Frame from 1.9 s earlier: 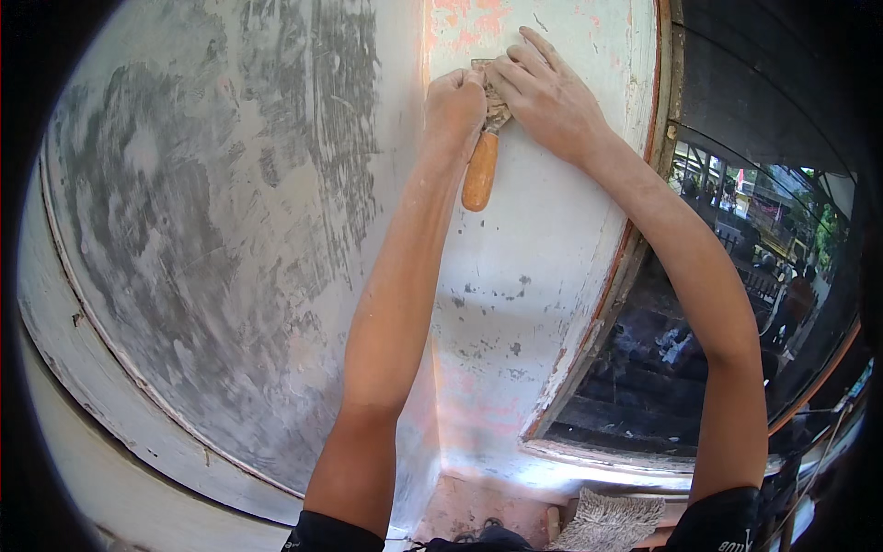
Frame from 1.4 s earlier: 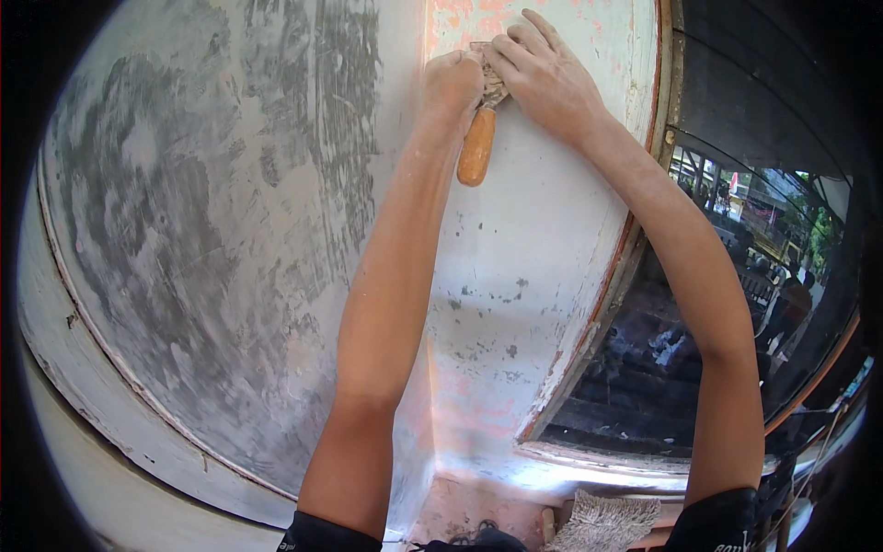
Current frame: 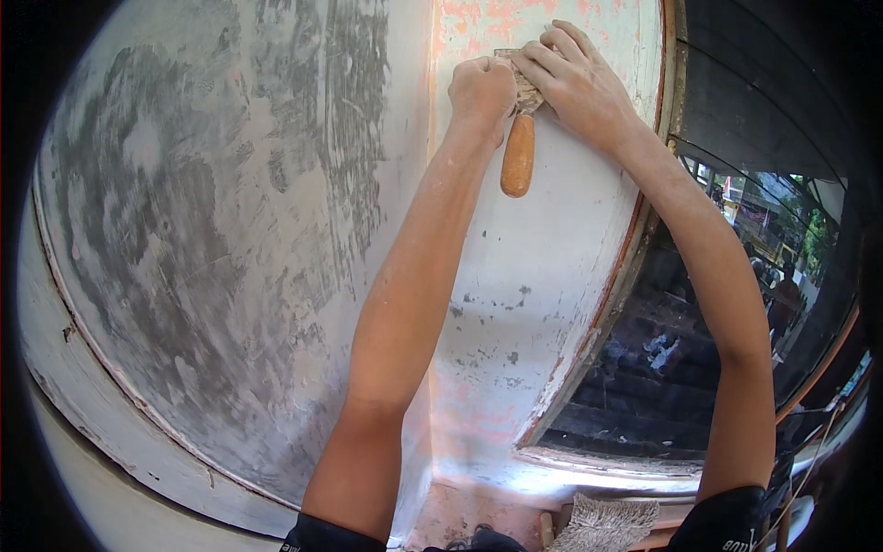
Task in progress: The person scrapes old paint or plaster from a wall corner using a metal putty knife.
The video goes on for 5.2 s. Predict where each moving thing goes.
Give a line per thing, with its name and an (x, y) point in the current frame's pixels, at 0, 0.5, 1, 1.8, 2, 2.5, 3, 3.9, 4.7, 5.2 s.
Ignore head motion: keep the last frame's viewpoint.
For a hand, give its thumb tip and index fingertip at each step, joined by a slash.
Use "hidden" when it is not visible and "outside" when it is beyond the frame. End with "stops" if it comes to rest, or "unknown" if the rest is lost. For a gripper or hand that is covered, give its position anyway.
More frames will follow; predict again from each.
wooden-handled putty knife: (524, 110) (524, 99) (527, 112) (531, 98) (539, 106) (537, 106) (520, 84) (496, 75) (489, 85) (488, 376)
left hand: (497, 67)/(511, 73) (506, 57)/(519, 69) (505, 55)/(517, 68) (510, 49)/(521, 62) (512, 53)/(525, 65) (510, 54)/(521, 65) (498, 41)/(513, 51) (476, 41)/(482, 54) (477, 54)/(470, 58) (463, 337)/(470, 353)
right hand: (542, 77)/(513, 50) (547, 78)/(521, 52) (548, 77)/(526, 51) (552, 69)/(526, 41) (554, 77)/(526, 50) (555, 75)/(526, 46) (531, 61)/(522, 42) (511, 54)/(504, 39) (500, 61)/(501, 51) (523, 385)/(530, 350)

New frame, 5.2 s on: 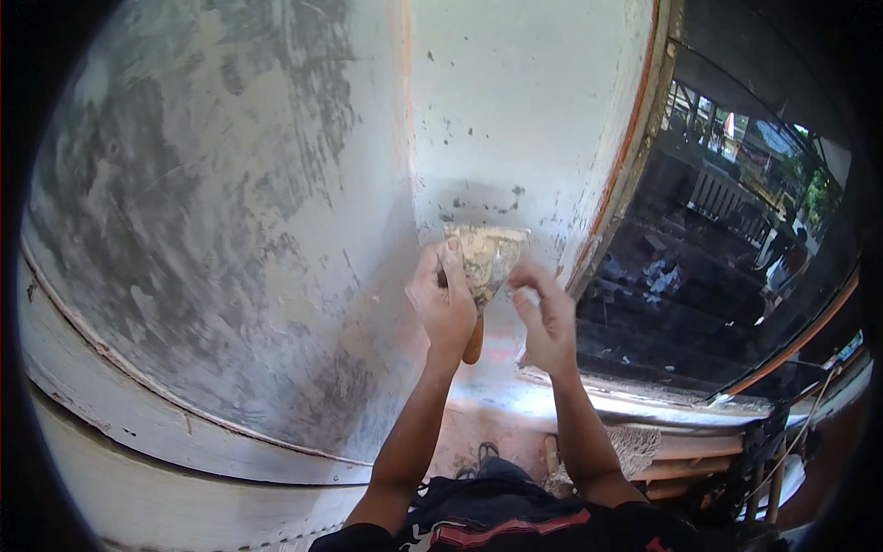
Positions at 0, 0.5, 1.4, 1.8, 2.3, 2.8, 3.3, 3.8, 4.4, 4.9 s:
wooden-handled putty knife: (480, 287) (487, 325) (405, 262) (397, 249) (388, 247) (391, 252) (389, 250) (392, 251) (390, 240) (388, 235)
left hand: (450, 246)/(460, 263) (457, 297)/(465, 314) (389, 267)/(388, 277) (374, 263)/(348, 257) unknown
right hand: (518, 297)/(524, 258) (491, 310)/(480, 307) (397, 284)/(404, 233) (384, 263)/(399, 209) (379, 269)/(396, 206) (380, 273)/(397, 210) (377, 270)/(394, 206) (383, 274)/(404, 207) (376, 263)/(400, 198) (374, 258)/(399, 192)

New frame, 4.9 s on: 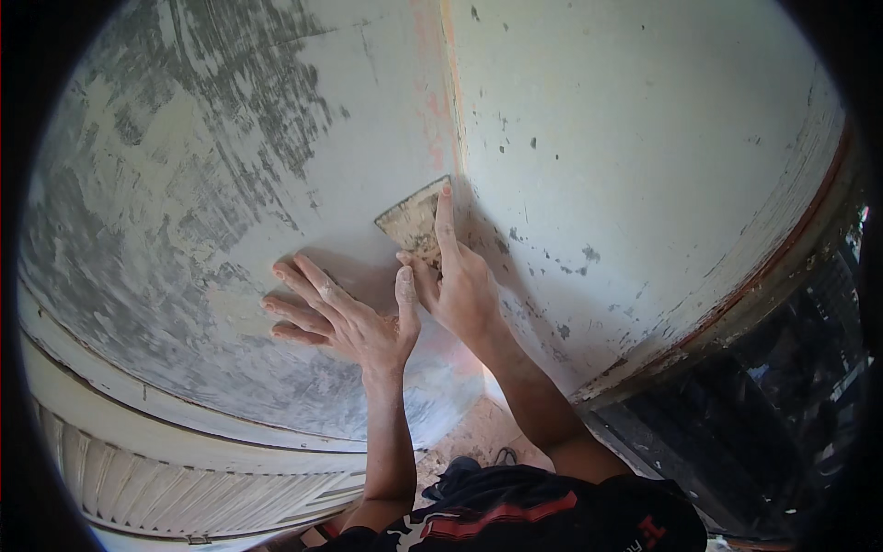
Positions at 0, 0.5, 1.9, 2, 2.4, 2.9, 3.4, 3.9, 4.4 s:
wooden-handled putty knife: (426, 240) (425, 255) (536, 469) (530, 463) (472, 412) (472, 322) (447, 241) (427, 224) (420, 215)
right hand: (403, 262)/(456, 189) (402, 267)/(455, 198) (565, 465)/(544, 455) (562, 449)/(531, 444) (486, 400)/(480, 398) (485, 328)/(488, 313) (443, 267)/(472, 204) (409, 239)/(455, 179) (399, 234)/(448, 175)

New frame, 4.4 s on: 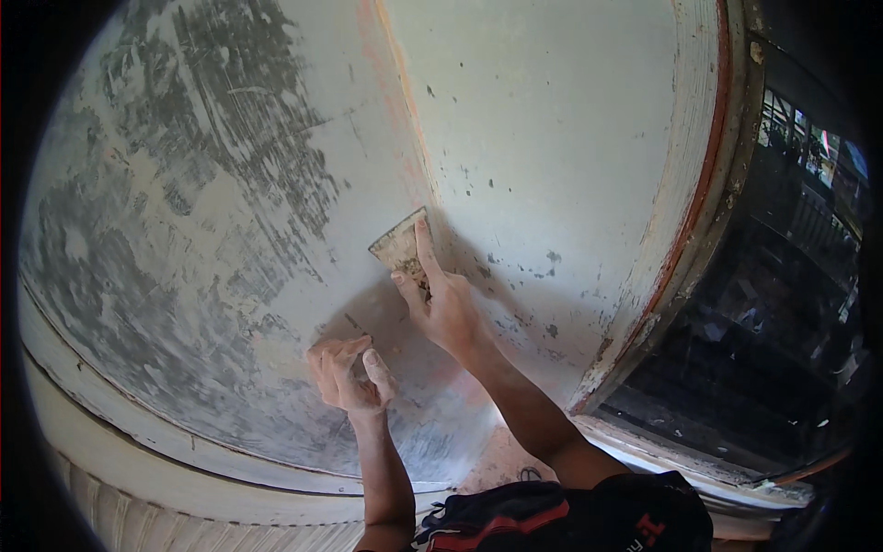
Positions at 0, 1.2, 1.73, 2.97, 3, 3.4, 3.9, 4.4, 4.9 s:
wooden-handled putty knife: (411, 259) (470, 363) (557, 399) (548, 37) (557, 26) (562, 12) outside outside outside
left hand: (366, 347)/(363, 343) (392, 366)/(386, 359) (529, 373)/(535, 364) outside/(526, 2) outside outside outside outside outside
right hand: (397, 279)/(428, 222) (456, 373)/(482, 320) (553, 410)/(581, 380) outside outside outside outside outside outside

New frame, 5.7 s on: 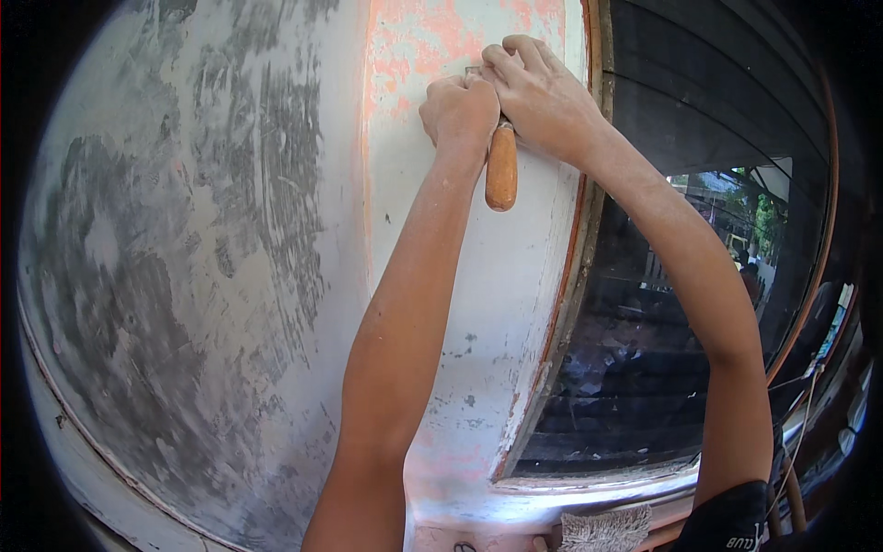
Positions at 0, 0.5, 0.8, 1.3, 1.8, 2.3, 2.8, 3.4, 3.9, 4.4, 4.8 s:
wooden-handled putty knife: (504, 127) (501, 103) (503, 99) (519, 450) (581, 479) (569, 478) (548, 459) (501, 435) (458, 386) (407, 336) (399, 296)
left hand: (473, 79)/(476, 94) (474, 65)/(477, 80) (471, 66)/(478, 83) (509, 390)/(514, 399) (570, 454)/(565, 473) (545, 446)/(544, 465) (515, 448)/(510, 443) (480, 406)/(488, 411) (425, 358)/(434, 374) (392, 337)/(368, 321) (424, 317)/(380, 273)
right hand: (500, 87)/(493, 70) (502, 79)/(494, 62) (502, 77)/(492, 57) (520, 432)/(523, 395) (581, 483)/(561, 497) (577, 477)/(558, 500) (556, 469)/(535, 474) (503, 448)/(496, 436) (455, 398)/(448, 420) (407, 344)/(402, 358) (382, 318)/(378, 290)

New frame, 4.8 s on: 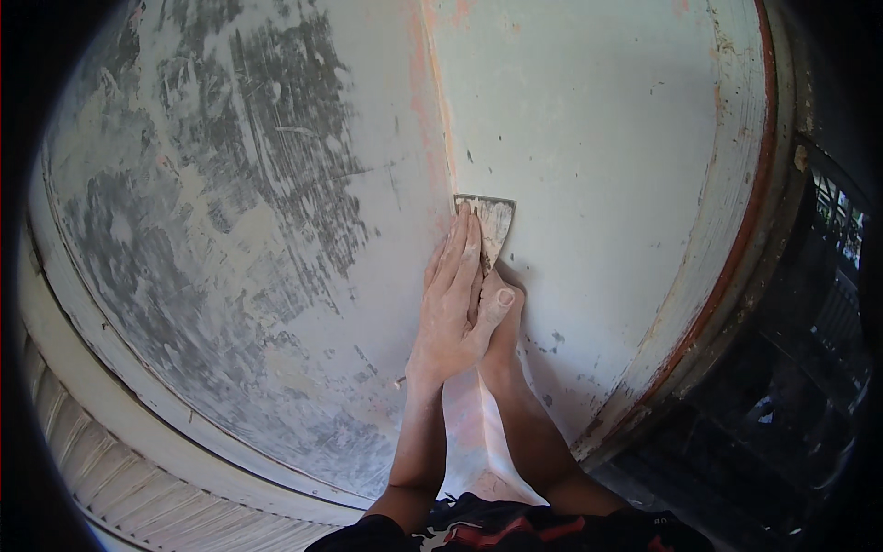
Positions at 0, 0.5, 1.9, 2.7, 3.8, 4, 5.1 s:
wooden-handled putty knife: (487, 254) (487, 248) (480, 218) (486, 208) (481, 151) (487, 152) (432, 267)
left hand: (504, 289)/(468, 221) (522, 295)/(476, 204) (513, 274)/(463, 173) (523, 266)/(469, 168) (519, 193)/(457, 107) (530, 210)/(467, 115) (414, 266)/(412, 286)
right hand: (460, 275)/(470, 239) (447, 256)/(465, 218) (439, 239)/(452, 219) (441, 216)/(453, 199) (422, 162)/(435, 151) (438, 159)/(450, 151) (440, 263)/(440, 312)

